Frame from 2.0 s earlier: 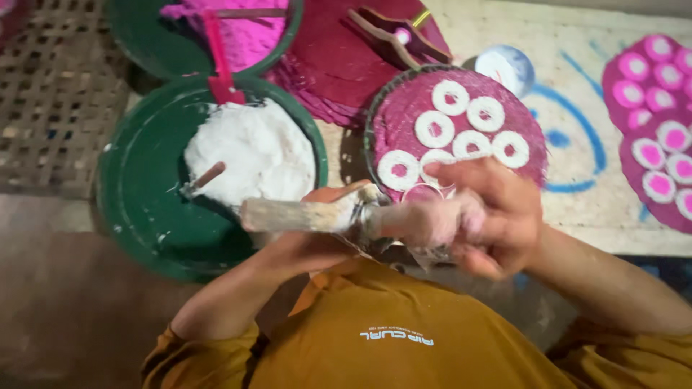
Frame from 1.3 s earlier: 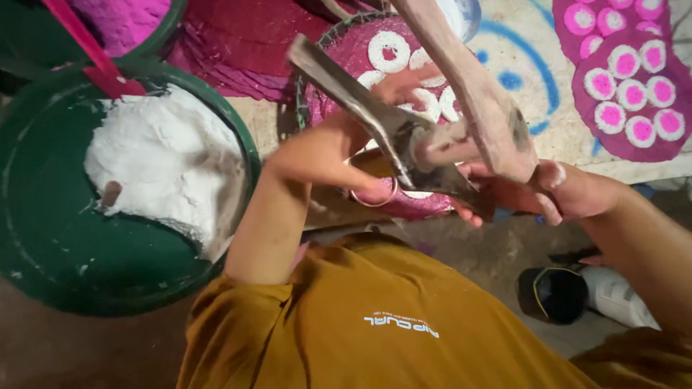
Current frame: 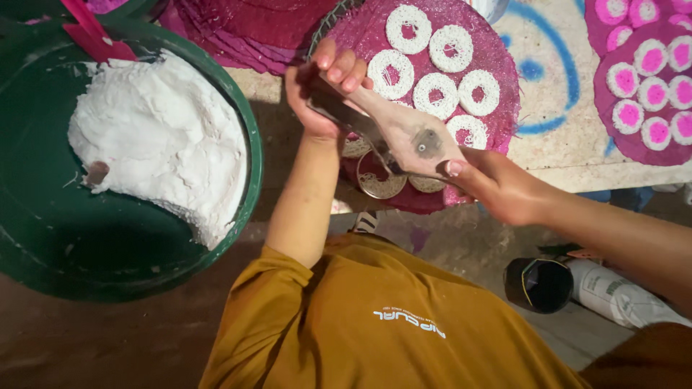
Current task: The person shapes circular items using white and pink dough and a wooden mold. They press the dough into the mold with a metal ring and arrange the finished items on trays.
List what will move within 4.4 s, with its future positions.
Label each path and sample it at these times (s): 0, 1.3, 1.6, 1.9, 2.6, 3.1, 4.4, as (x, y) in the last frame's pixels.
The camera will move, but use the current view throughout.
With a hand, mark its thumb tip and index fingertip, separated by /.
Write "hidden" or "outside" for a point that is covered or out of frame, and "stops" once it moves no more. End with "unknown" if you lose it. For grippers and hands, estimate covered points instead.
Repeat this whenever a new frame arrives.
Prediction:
wooden dough press with white plunger: (400, 138) (510, 119) outside outside stops
wooden dough press stained pink: outside outside outside outside outside (412, 73) (349, 93)
thin shaping ring: (381, 175) (359, 163) (208, 155) (191, 159) (288, 198) hidden hidden
left hand: (295, 72)/(320, 72) (363, 204)/(342, 127) (247, 174)/(167, 121) (224, 174)/(137, 139) (304, 216)/(269, 175) (297, 151)/(280, 101) (238, 38)/(269, 35)
right hand: (449, 162)/(441, 173) (557, 163)/(488, 135) (322, 31)/(341, 13) outside outside (487, 91)/(427, 110) (414, 104)/(406, 131)

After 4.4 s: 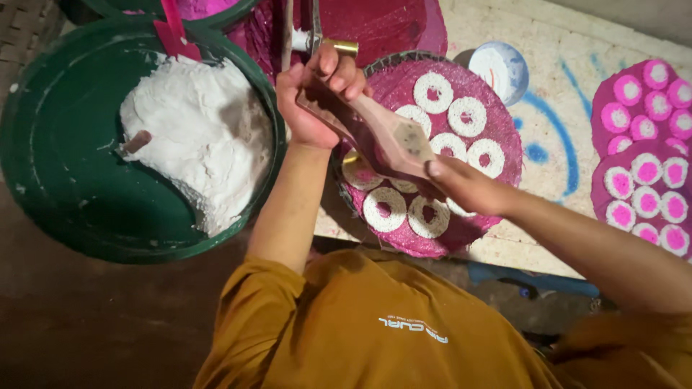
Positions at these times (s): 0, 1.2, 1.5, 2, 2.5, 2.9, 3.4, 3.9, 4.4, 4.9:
wooden dough press stained pink: (391, 140) (441, 133) (439, 134) (459, 100) (456, 94) (498, 118) (496, 123) (528, 166) (529, 171) (493, 191)
left hand: (300, 74)/(325, 78) (362, 63)/(381, 71) (368, 64)/(385, 77) (385, 11)/(404, 28) (386, 6)/(407, 29) (440, 28)/(457, 48) (435, 42)/(450, 63) (475, 80)/(488, 98) (476, 86)/(488, 108) (425, 109)/(440, 130)
right hand: (431, 162)/(418, 183) (480, 158)/(478, 182) (471, 156)/(469, 178) (495, 124)/(484, 151) (481, 120)/(475, 133) (532, 149)/(517, 174) (514, 150)/(511, 150) (558, 195)/(548, 214) (548, 199)/(540, 202) (520, 218)/(516, 209)

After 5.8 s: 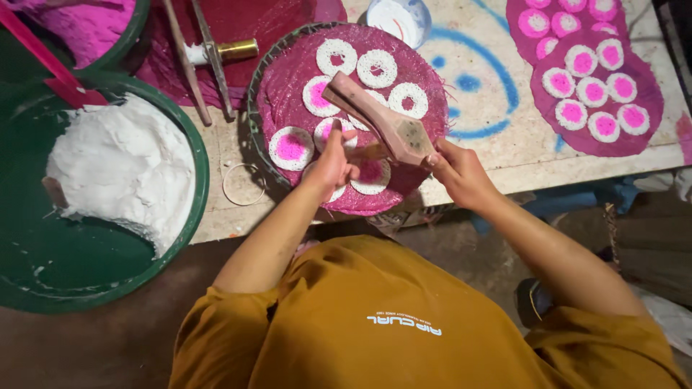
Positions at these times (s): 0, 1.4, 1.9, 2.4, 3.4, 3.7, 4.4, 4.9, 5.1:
wooden dough press stained pink: (395, 135) (73, 324) outside outside outside outside outside outside outside
long flat wooden spatula: outside outside outside outside (70, 17) (26, 20) (86, 132) outside (59, 161)
left hand: (334, 127)/(360, 137) (54, 324)/(75, 300) outside outside outside outside outside outside outside
right hand: (431, 155)/(429, 161) (129, 327)/(166, 283) outside outside (21, 17)/(5, 14) outside outside outside outside

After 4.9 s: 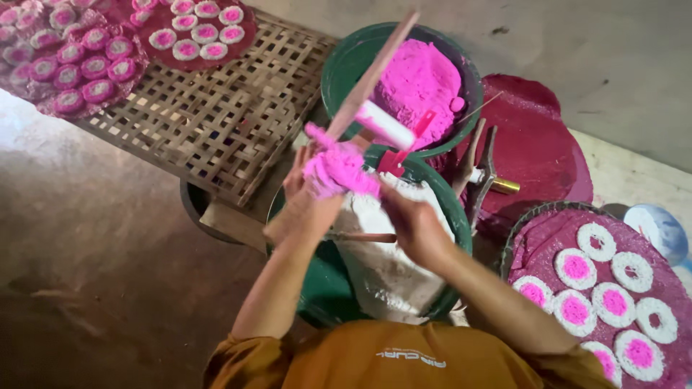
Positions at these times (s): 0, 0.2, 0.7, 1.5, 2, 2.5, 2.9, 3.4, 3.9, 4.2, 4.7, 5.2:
wooden dough press stained pink: (341, 151) (322, 146) (335, 146) (337, 179) (332, 184) (307, 167) (312, 148) (290, 112) (345, 144) (436, 194) (447, 318) (568, 331)
long flat wooden spatula: (373, 186) (378, 214) (395, 199) (485, 164) (480, 190) (464, 190) (369, 209) (381, 175) (417, 129) (435, 105) stops
left hand: (336, 176)/(320, 149) (323, 165)/(309, 137) (324, 163)/(316, 136) (333, 205)/(323, 176) (337, 211)/(326, 179) (322, 192)/(314, 166) (325, 164)/(309, 135) (297, 136)/(286, 121) (343, 187)/(350, 172) (400, 242)/(420, 221) (460, 336)/(466, 326) (498, 313)/(493, 274)
right hand: (386, 209)/(376, 178) (397, 227)/(383, 203) (417, 214)/(402, 194) (436, 196)/(407, 179) (425, 215)/(402, 199) (415, 206)/(392, 188) (388, 225)/(374, 200) (403, 187)/(393, 163) (435, 41)/(442, 7) (538, 150)/(482, 97) (509, 350)/(507, 304) outside/(586, 377)

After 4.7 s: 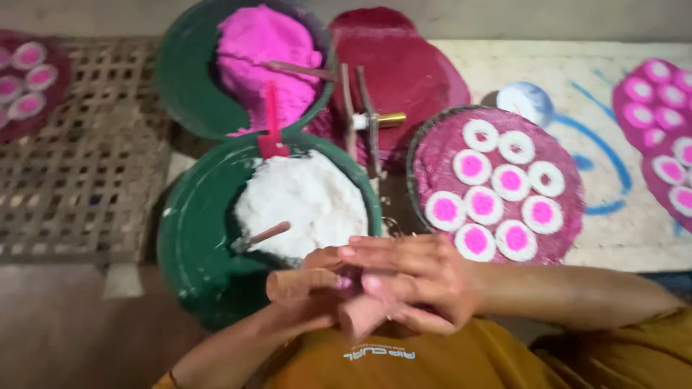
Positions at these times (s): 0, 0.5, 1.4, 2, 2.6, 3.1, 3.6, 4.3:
wooden dough press stained pink: (351, 292) (462, 240) (681, 223) (624, 226) (594, 199) (588, 194) (616, 180) (611, 160)
round woven tray with pink lining: (492, 186) (492, 186) (470, 185) (489, 183) stops
left hand: (381, 293)/(384, 280) (415, 249)/(395, 219) (415, 146)/(416, 135) (577, 140)/(623, 120) (531, 123)/(557, 115) (523, 115)/(550, 117) (561, 93)/(590, 90) (570, 72)/(595, 74)
right hand: (398, 303)/(370, 269) (525, 326)/(494, 270) (664, 289)/(655, 241) outside/(602, 261) (654, 219)/(614, 251) (633, 218)/(615, 256) (676, 201)/(642, 237) (667, 181)/(623, 210)

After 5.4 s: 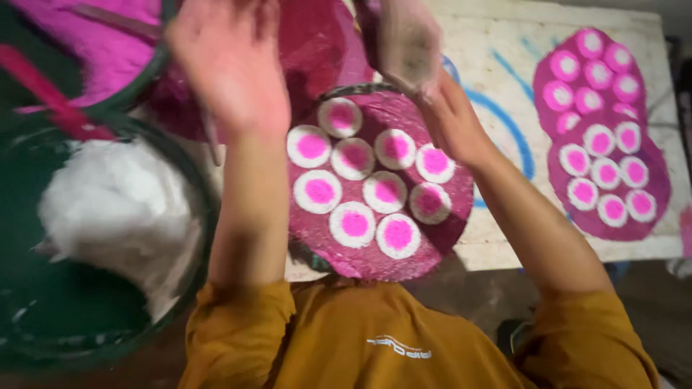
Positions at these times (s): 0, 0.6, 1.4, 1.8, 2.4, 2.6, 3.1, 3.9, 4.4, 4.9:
wooden dough press stained pink: (405, 43) (296, 51) stops
magenta mesh liner with ten dough rounds: (376, 184) (376, 184) (371, 197) (368, 191) (373, 199) (398, 182) (571, 82) (536, 82) (541, 68) (541, 68)
round woven tray with pink lining: (376, 179) (376, 179) (376, 179) (376, 179) (376, 179) (376, 179) (376, 179) (376, 179) (402, 158) (391, 169)
left hand: (162, 50)/(188, 10) (251, 237)/(257, 221) (301, 225)/(292, 200) (307, 215)/(304, 197) (315, 222)/(311, 192) (355, 192)/(355, 158) (539, 45)/(561, 12) (544, 67)/(549, 41) (350, 201)/(320, 197) (334, 220)/(318, 206)
right hand: (429, 91)/(408, 85) (323, 75)/(327, 64) (445, 149)/(444, 143) (431, 139)/(435, 135) (444, 133)/(448, 125) (491, 115)/(496, 110) outside (639, 46)/(642, 38) (496, 127)/(494, 108) (465, 158)/(482, 118)

